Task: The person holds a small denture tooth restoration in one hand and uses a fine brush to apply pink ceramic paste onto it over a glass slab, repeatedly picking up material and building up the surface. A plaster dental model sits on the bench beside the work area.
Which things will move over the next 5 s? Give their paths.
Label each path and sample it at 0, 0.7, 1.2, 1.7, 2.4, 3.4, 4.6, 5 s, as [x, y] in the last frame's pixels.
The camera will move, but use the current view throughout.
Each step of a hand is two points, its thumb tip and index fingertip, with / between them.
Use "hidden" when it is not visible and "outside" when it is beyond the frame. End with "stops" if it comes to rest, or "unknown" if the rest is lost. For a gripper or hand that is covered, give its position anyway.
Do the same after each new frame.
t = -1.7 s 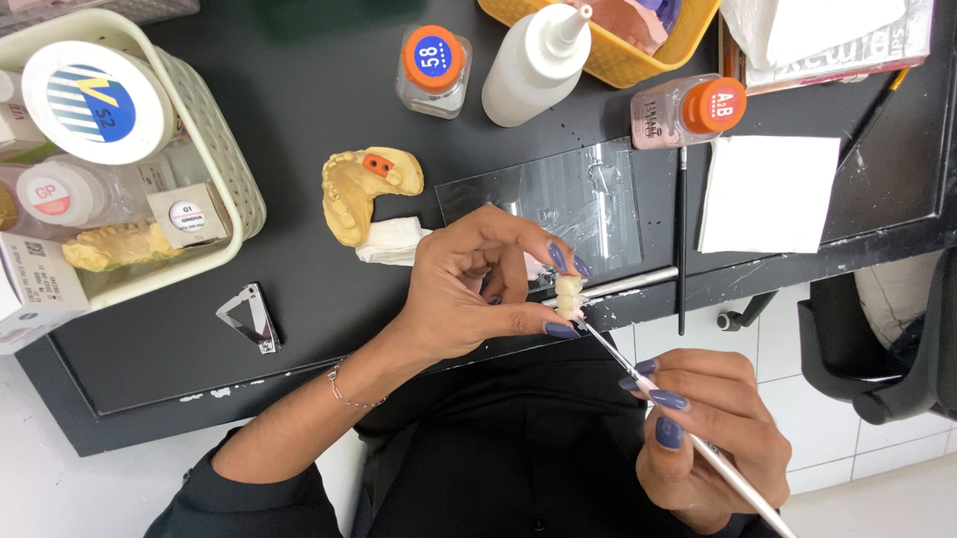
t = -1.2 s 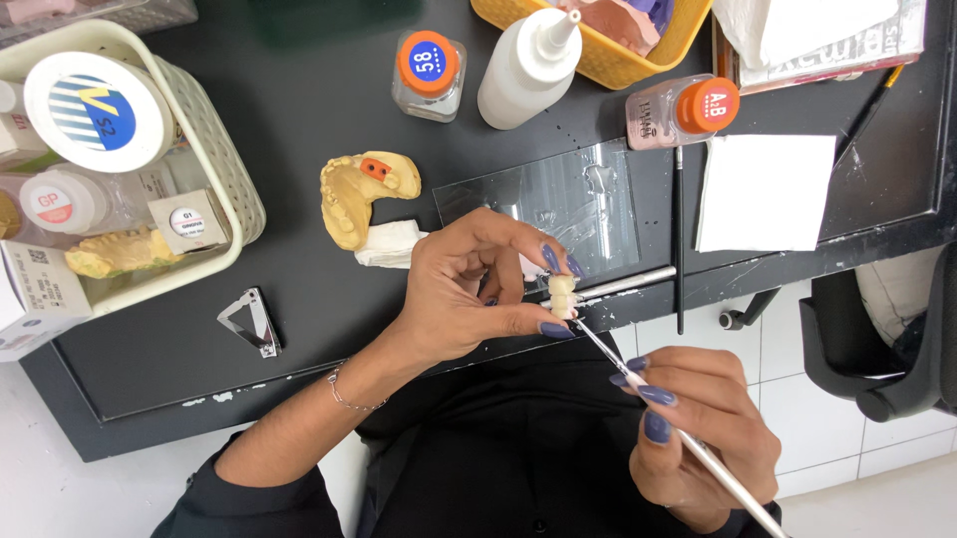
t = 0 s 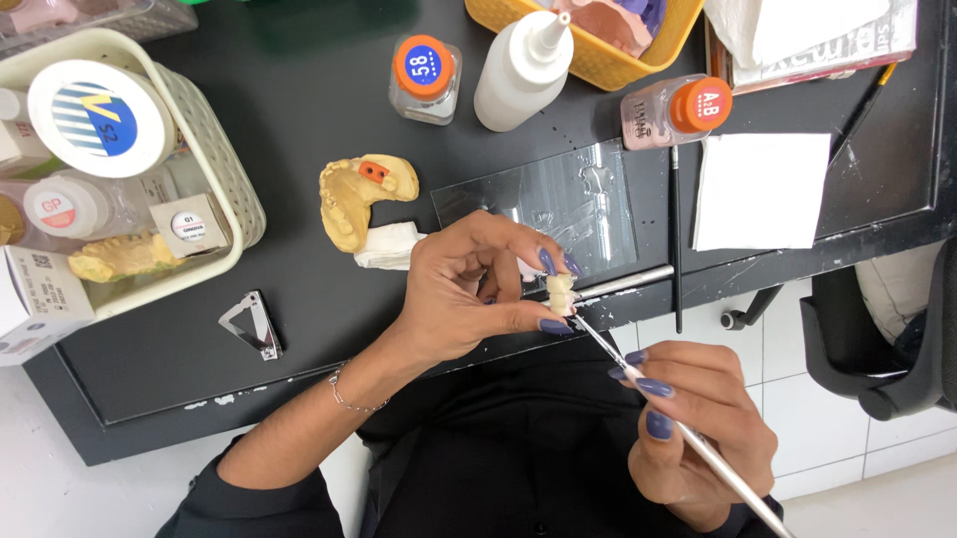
fine brush with silver-white handle: [728, 475] [737, 470] [738, 472] [743, 471] [744, 471] [752, 471] stops

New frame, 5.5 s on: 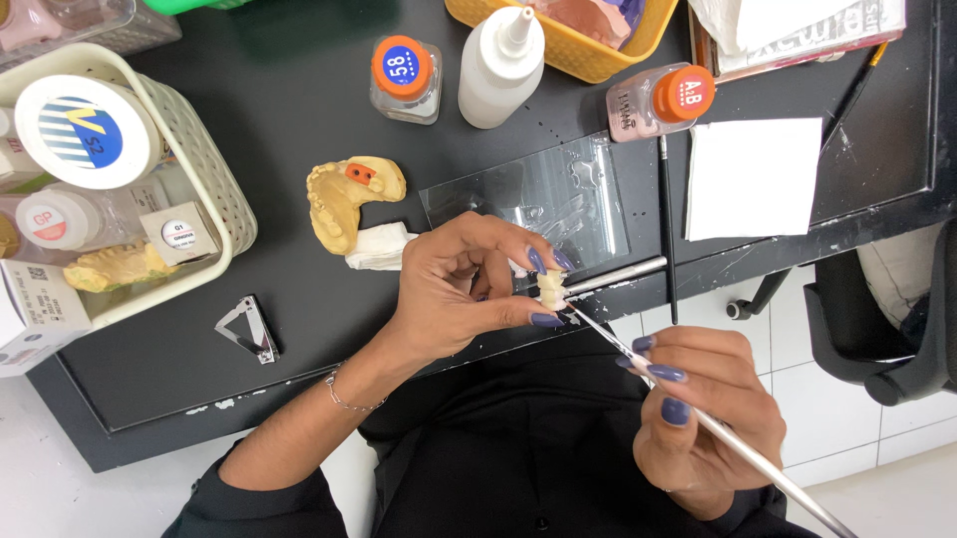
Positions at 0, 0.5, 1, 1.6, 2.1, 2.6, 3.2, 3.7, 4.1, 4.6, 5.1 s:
small ivory denture tooth restoration: [552, 290] [550, 289] [541, 293] [547, 296] [545, 294] [543, 289] [541, 290] [540, 286] [537, 286] [536, 283] [530, 270]
fine brush with silver-white handle: [748, 453] [743, 453] [739, 458] [765, 454] [740, 452] [732, 443] [735, 447] [733, 445] [715, 442] [720, 442] [743, 449]
left hand: [542, 315]/[526, 261] [542, 313]/[527, 259] [530, 311]/[517, 261] [537, 305]/[540, 279] [536, 300]/[540, 273] [533, 294]/[538, 268] [532, 295]/[536, 268] [532, 290]/[536, 264] [527, 291]/[531, 264] [526, 290]/[531, 263] [521, 282]/[524, 253]
right hand: [674, 389]/[680, 373] [667, 385]/[674, 374] [673, 404]/[672, 380] [688, 394]/[659, 360] [656, 400]/[629, 371] [650, 389]/[625, 369] [647, 385]/[623, 366] [645, 386]/[623, 367] [633, 381]/[612, 363] [635, 377]/[613, 356] [654, 388]/[635, 367]

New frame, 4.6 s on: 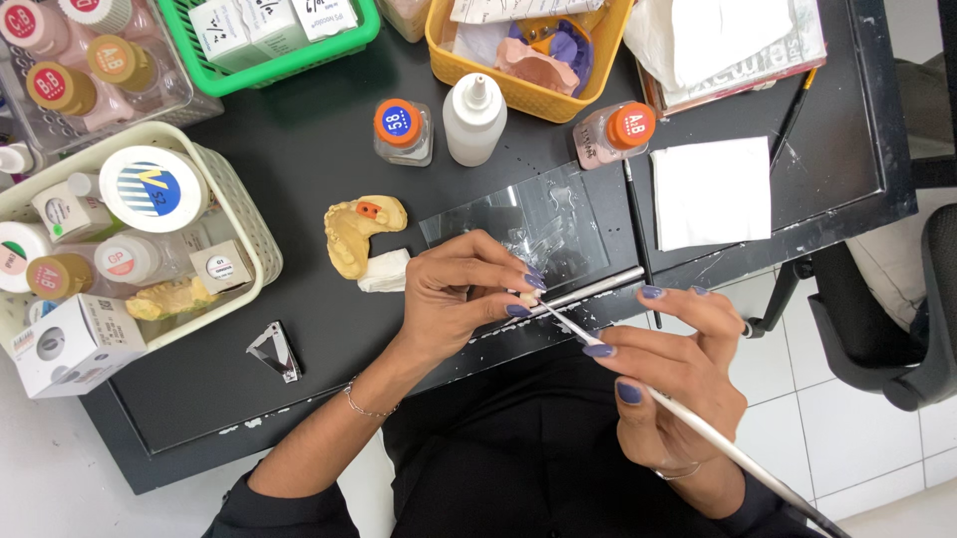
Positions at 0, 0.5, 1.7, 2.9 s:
small ivory denture tooth restoration: [531, 299] [525, 288] [498, 265] [511, 277]
fine brush with silver-white handle: [703, 427] [724, 433] [671, 363] [667, 405]
left hand: [523, 306]/[525, 281] [518, 299]/[518, 273] [487, 273]/[487, 251] [500, 289]/[498, 264]
right hand: [620, 373]/[602, 357] [638, 382]/[622, 366] [635, 331]/[621, 315] [601, 368]/[603, 357]

